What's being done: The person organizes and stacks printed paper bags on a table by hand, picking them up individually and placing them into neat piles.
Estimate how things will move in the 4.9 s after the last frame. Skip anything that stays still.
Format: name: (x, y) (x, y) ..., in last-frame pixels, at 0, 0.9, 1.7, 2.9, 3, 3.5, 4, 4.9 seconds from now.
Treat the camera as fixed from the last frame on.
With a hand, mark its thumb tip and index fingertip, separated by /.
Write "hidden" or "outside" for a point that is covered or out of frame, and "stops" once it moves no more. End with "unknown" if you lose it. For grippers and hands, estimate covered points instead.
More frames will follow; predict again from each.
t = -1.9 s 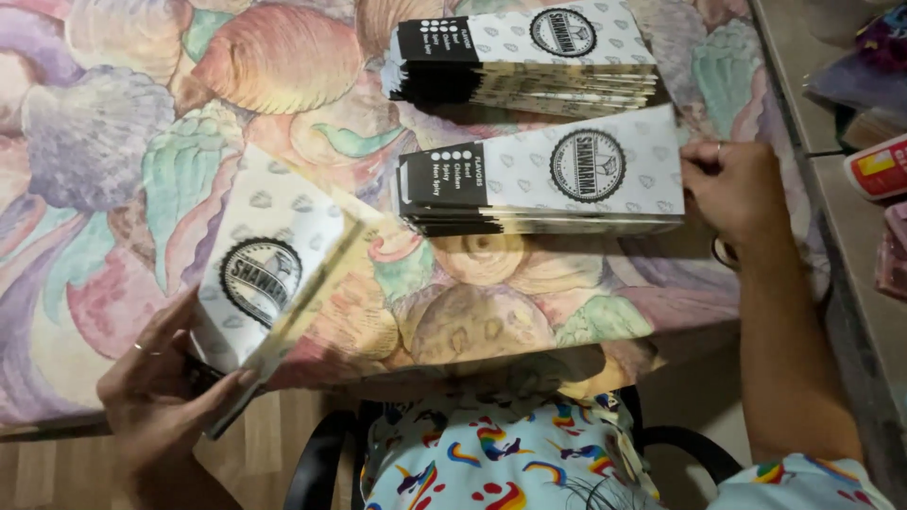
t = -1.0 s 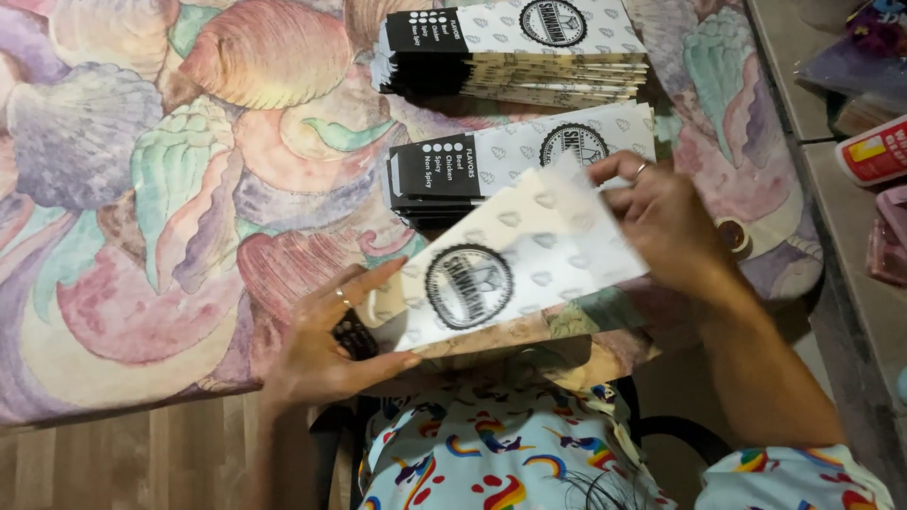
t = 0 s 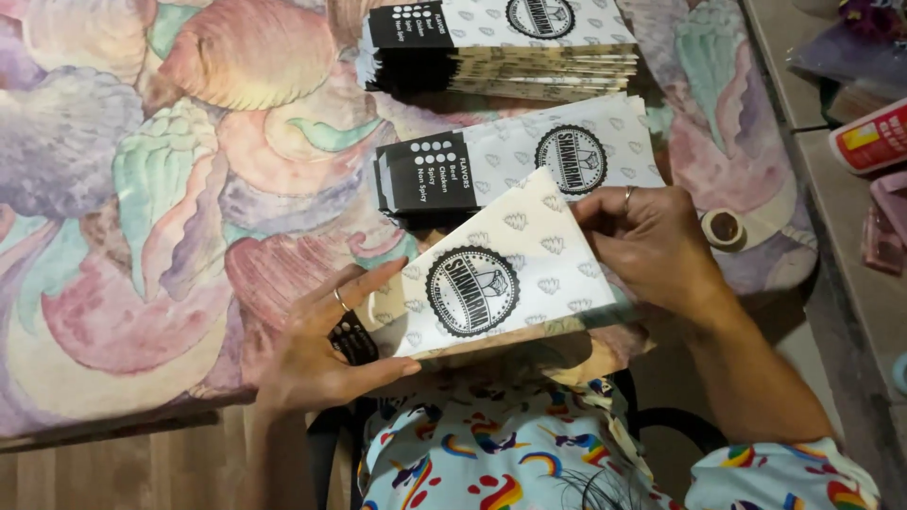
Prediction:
thin bundle of printed paper bags: (475, 283) (357, 292) (386, 282) (396, 281) (320, 276) (371, 198) (537, 158) hidden
printed paper bag: hidden hidden (561, 198) (484, 151) hidden hidden hidden hidden
printed paper bag: hidden hidden hidden (555, 211) (560, 161) (545, 147) hidden hidden
left hand: (411, 367)/(395, 265) (305, 396)/(259, 316) (339, 366)/(304, 284) (353, 365)/(320, 275) (282, 378)/(239, 292) (296, 327)/(254, 209) (513, 220)/(502, 119) (513, 176)/(487, 108)
right hand: (564, 231)/(561, 216) (627, 149)/(630, 148) (656, 128)/(650, 124) (634, 142)/(621, 140) (678, 117)/(666, 112) (643, 108)/(632, 116) (670, 139)/(667, 124) (539, 168)/(521, 107)

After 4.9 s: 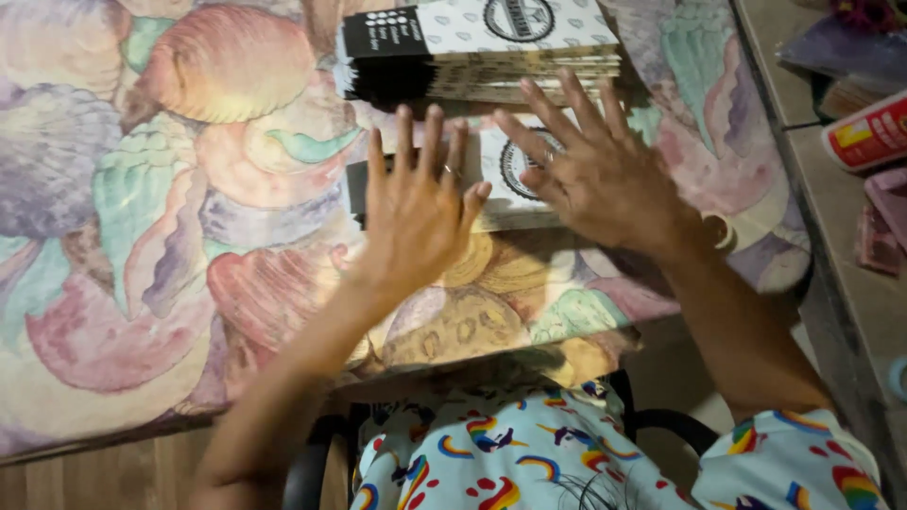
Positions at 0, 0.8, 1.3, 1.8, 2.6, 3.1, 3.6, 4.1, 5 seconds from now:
thick bundle of printed paper bags: (479, 25) (479, 25) (479, 25) (479, 25) (518, 85) (509, 146) (258, 171) (457, 194) (321, 218)
left hand: (494, 187)/(466, 119) (384, 233)/(314, 171) (205, 203)/(76, 183) outside (479, 177)/(489, 48) (466, 220)/(457, 119) (216, 277)/(181, 166) (399, 288)/(409, 174) (220, 351)/(208, 238)
right hand: (520, 180)/(501, 117) (540, 113)/(542, 58) unknown

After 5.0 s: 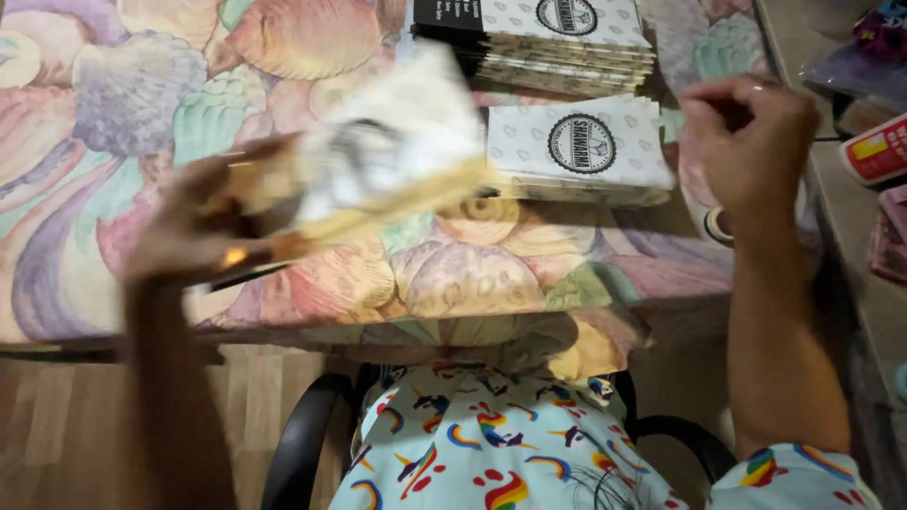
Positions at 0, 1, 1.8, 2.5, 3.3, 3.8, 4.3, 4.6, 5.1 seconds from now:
thick bundle of printed paper bags: (361, 170) (261, 156) (468, 192) (460, 203) (263, 192) (472, 203) (270, 188) (399, 198) (473, 211)
printed paper bag: hidden hidden hidden hidden (539, 133) (502, 122) hidden hidden hidden
printed paper bag: hidden hidden hidden hidden hidden hidden (566, 112) (546, 137) (546, 137)
left hand: (262, 257)/(267, 159) (212, 253)/(196, 139) (384, 262)/(394, 155) (381, 280)/(392, 171) (233, 286)/(206, 190) (405, 276)/(414, 166) (235, 277)/(205, 184) (333, 284)/(326, 184) (403, 282)/(412, 176)
right hand: (684, 102)/(671, 97) (687, 109)/(685, 102) (626, 164)/(585, 136) (555, 178)/(566, 165) (691, 109)/(688, 98) (563, 170)/(573, 158) (682, 108)/(687, 109) (622, 126)/(623, 120) (579, 162)/(591, 133)

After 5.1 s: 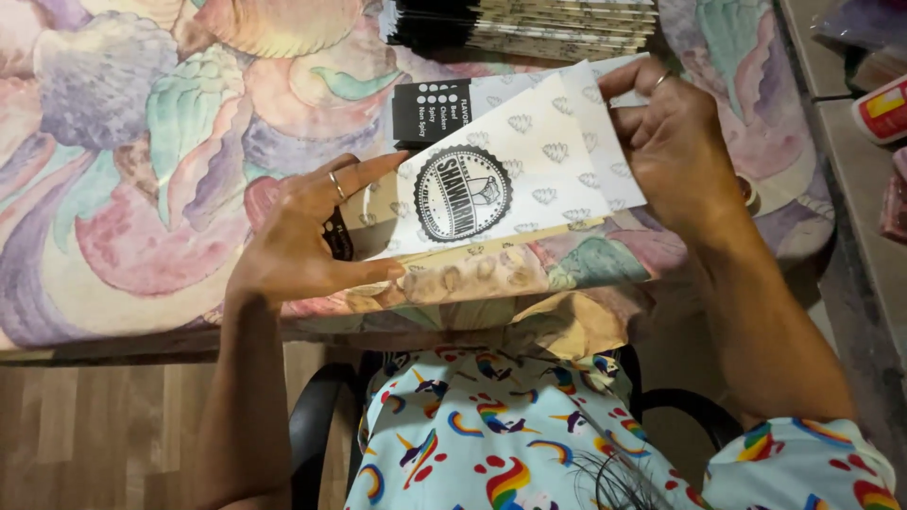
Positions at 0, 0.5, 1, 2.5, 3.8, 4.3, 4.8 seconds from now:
thick bundle of printed paper bags: (468, 191) (258, 199) (458, 193) (472, 170) (459, 150) (476, 149) (248, 174)
printed paper bag: hidden hidden hidden hidden hidden (532, 125) (541, 100)
left hand: (398, 270)/(400, 157) (229, 290)/(192, 191) (392, 277)/(387, 158) (413, 248)/(411, 136) (395, 239)/(377, 122) (415, 236)/(404, 119) (228, 269)/(167, 160)
right hand: (578, 133)/(590, 101) (696, 61)/(692, 47) (544, 151)/(554, 129) (562, 135)/(573, 117) (576, 127)/(584, 98) (607, 99)/(610, 82) (655, 86)/(665, 85)

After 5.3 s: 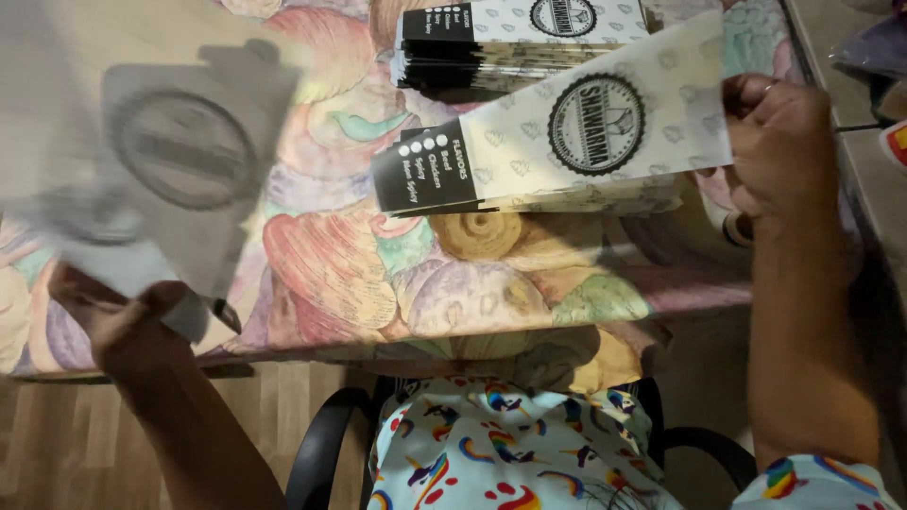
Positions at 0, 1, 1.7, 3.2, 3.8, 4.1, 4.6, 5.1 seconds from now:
stack of printed shawarma paper bags: (546, 193) (546, 193) (529, 162) (503, 166) (522, 167) (522, 171) (533, 165) (526, 169)
thick bundle of printed paper bags: (156, 177) (225, 196) (267, 248) stops
printed paper bag: (560, 135) (562, 92) (529, 147) hidden hidden hidden hidden hidden
left hand: (182, 291)/(108, 255) (245, 284)/(158, 188) (457, 246)/(455, 96) (463, 132)/(453, 73) (491, 185)/(477, 135) (465, 191)/(440, 135) (473, 195)/(441, 138) (388, 223)/(341, 147)
right hand: (690, 116)/(697, 99) (708, 102)/(711, 102) (569, 221)/(538, 89) (538, 157)/(527, 99) (545, 172)/(545, 121) (549, 181)/(557, 121) (541, 202)/(548, 144) (594, 193)/(610, 136)

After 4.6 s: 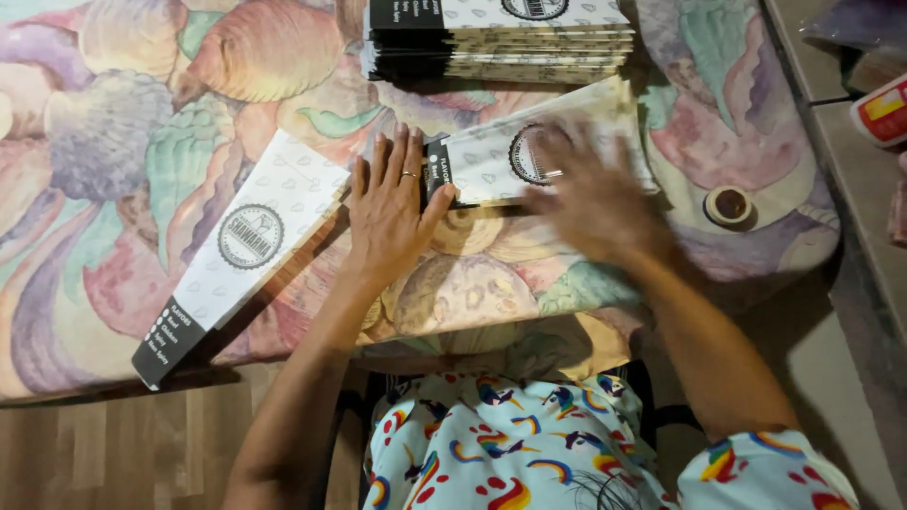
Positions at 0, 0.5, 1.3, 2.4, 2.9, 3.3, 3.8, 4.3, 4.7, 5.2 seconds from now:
thick bundle of printed paper bags: (244, 255) (244, 255) (257, 227) hidden (485, 9) stops
left hand: (455, 189)/(418, 132) (369, 222)/(315, 146) (253, 281)/(178, 185) unknown
right hand: (523, 192)/(527, 134) (576, 181)/(589, 122) (610, 171)/(628, 118) (620, 185)/(641, 132) (565, 229)/(512, 87) (575, 213)/(523, 98) (553, 217)/(544, 74) (524, 175)/(526, 114) (557, 179)/(594, 103) (630, 147)/(654, 111)

